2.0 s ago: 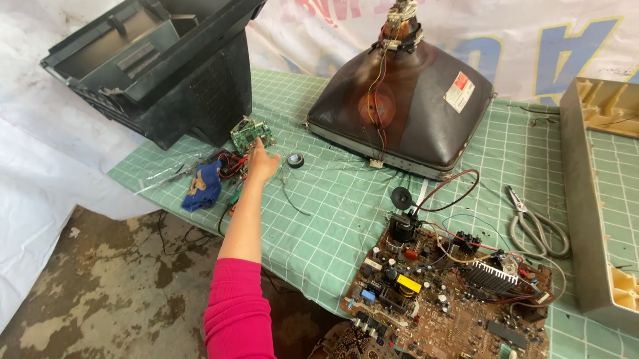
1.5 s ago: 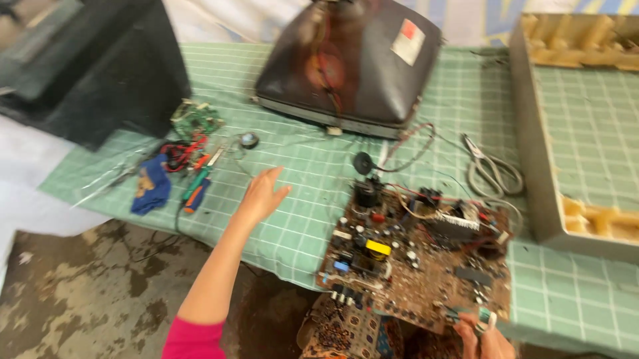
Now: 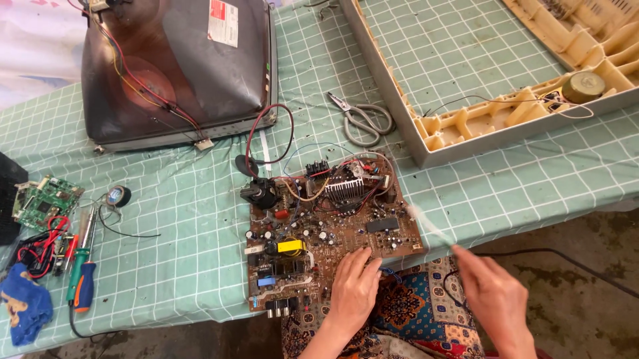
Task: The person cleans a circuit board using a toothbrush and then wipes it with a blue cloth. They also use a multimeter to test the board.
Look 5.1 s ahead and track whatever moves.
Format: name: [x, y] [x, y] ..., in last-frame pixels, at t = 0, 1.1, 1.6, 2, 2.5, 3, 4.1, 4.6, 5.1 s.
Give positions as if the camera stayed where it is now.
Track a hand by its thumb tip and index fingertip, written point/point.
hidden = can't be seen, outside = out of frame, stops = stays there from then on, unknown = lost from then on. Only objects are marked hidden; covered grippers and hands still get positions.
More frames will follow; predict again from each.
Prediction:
green and white toothbrush: [445, 240] [441, 241] [431, 240] [439, 221] [425, 192] [432, 193] [290, 292] [254, 316] [253, 319]
left hand: [376, 272]/[379, 260] [378, 273]/[378, 259] [378, 272]/[378, 258] [377, 272]/[377, 258] [375, 272]/[375, 259] [375, 272]/[375, 259] [289, 302]/[285, 277] [252, 314]/[253, 323] [252, 316]/[254, 329]
right hand: [459, 266]/[452, 248] [456, 258]/[451, 243] [447, 258]/[439, 243] [450, 238]/[446, 225] [431, 209]/[431, 194] [438, 208]/[436, 194] [380, 300]/[379, 282] [381, 291]/[378, 278] [376, 287]/[373, 274]

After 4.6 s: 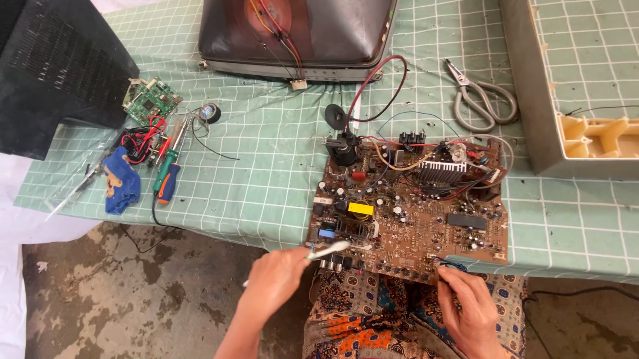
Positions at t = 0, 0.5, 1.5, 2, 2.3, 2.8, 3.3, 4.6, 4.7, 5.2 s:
green and white toothbrush: [305, 259] [303, 261] [300, 260] [285, 264] [253, 266] [277, 251] [282, 223] [302, 157] [300, 158] [351, 227]
left hand: [303, 257]/[302, 265] [303, 258]/[301, 270] [298, 257]/[295, 268] [285, 264]/[280, 272] [250, 268]/[247, 283] [273, 253]/[276, 263] [279, 227]/[281, 222] [302, 160]/[302, 169] [299, 162]/[300, 172] [355, 230]/[360, 225]
right hand: [441, 283]/[443, 270] [434, 278]/[436, 264] [428, 273]/[428, 258] [428, 273]/[428, 258] [428, 273]/[427, 259] [429, 272]/[429, 258] [429, 273]/[427, 256] [424, 273]/[424, 259] [423, 273]/[424, 259] [426, 279]/[428, 264]

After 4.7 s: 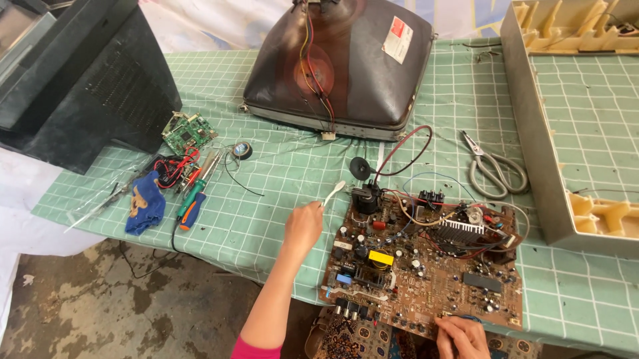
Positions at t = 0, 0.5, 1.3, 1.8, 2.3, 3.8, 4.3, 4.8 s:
green and white toothbrush: [323, 204] [374, 277] [436, 285] [471, 315] [490, 310] [499, 299] [481, 296] [484, 296]
left hand: [321, 208]/[320, 217] [378, 280]/[382, 276] outside/[438, 325] [434, 344]/[440, 325] stops
right hand: [435, 334]/[436, 319] [441, 340]/[442, 325] [444, 324]/[445, 295] [491, 356]/[485, 326] [500, 350]/[501, 321] [507, 331]/[506, 307] [492, 328]/[490, 307] [495, 327]/[493, 308]

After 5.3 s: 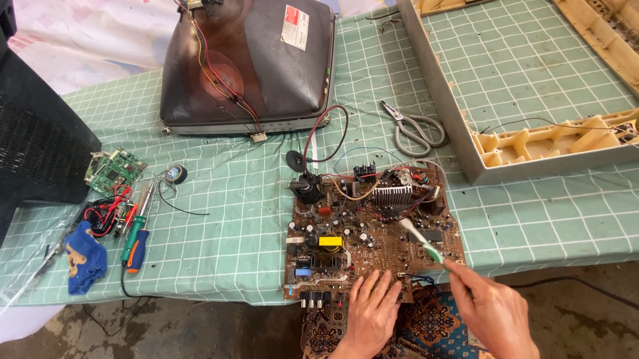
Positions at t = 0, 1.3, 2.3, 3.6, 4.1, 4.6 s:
green and white toothbrush: [436, 255] [428, 264] [421, 283] [413, 261] [423, 258] [417, 258]
left hand: [398, 303]/[399, 282] [358, 301]/[376, 300] [351, 296]/[372, 301] stops
right hand: [453, 282]/[447, 261] [445, 288]/[440, 270] [446, 305]/[437, 290] [434, 279]/[427, 265] [443, 283]/[438, 262] [437, 277]/[431, 264]

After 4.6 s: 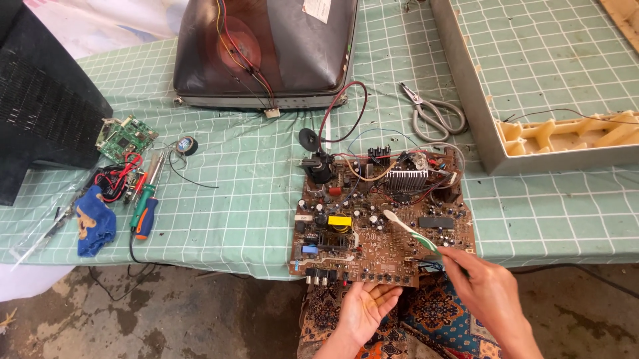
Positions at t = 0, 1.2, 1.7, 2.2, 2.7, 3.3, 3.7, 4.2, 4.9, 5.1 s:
green and white toothbrush: [427, 243] [422, 242] [425, 243] [421, 237] [422, 236] [445, 236] [447, 253] [455, 311] [457, 310] [473, 285]
left hand: [358, 278]/[381, 284] [361, 280]/[380, 285] [360, 279]/[383, 284] [359, 280]/[386, 283] [360, 280]/[382, 285] [360, 280]/[383, 285] [365, 280]/[390, 284] [387, 285]/[406, 291] [399, 293]/[405, 290] [409, 301]/[410, 300]
right hand: [446, 263]/[441, 250] [438, 259]/[432, 248] [438, 261]/[435, 247] [437, 247]/[431, 237] [437, 248]/[433, 240] [458, 246]/[458, 242] [473, 266]/[463, 258] [482, 325]/[473, 315] [489, 326]/[475, 319] [506, 308]/[494, 296]

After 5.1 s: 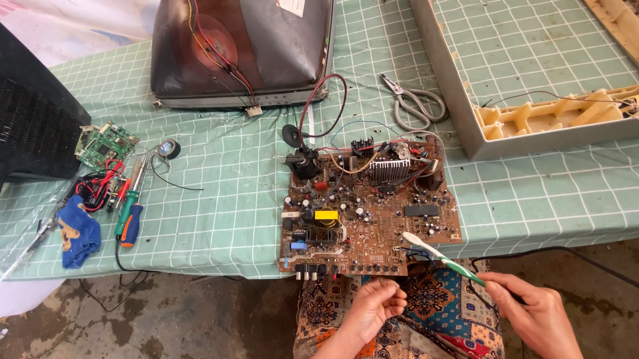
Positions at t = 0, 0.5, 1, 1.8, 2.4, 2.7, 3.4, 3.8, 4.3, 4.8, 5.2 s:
green and white toothbrush: [459, 269] [454, 257] [448, 253] [474, 260] [477, 266] [479, 265] [476, 264] [478, 264] [479, 264] [475, 263] [469, 261]
left hand: [399, 290]/[400, 289] [396, 288]/[396, 279] [392, 284]/[391, 278] [390, 234]/[388, 231] [373, 234]/[384, 235] [384, 233]/[386, 242] [381, 232]/[383, 234] [397, 276]/[401, 277] [398, 234]/[386, 245] [393, 234]/[385, 246] [389, 235]/[384, 250]
right hand: [492, 290]/[480, 278] [481, 275]/[468, 264] [468, 274]/[460, 259] [506, 277]/[504, 267] [507, 283]/[505, 274] [509, 283]/[507, 274] [505, 281]/[503, 274] [508, 282]/[506, 273] [508, 283]/[507, 274] [505, 281]/[502, 274] [497, 278]/[494, 270]

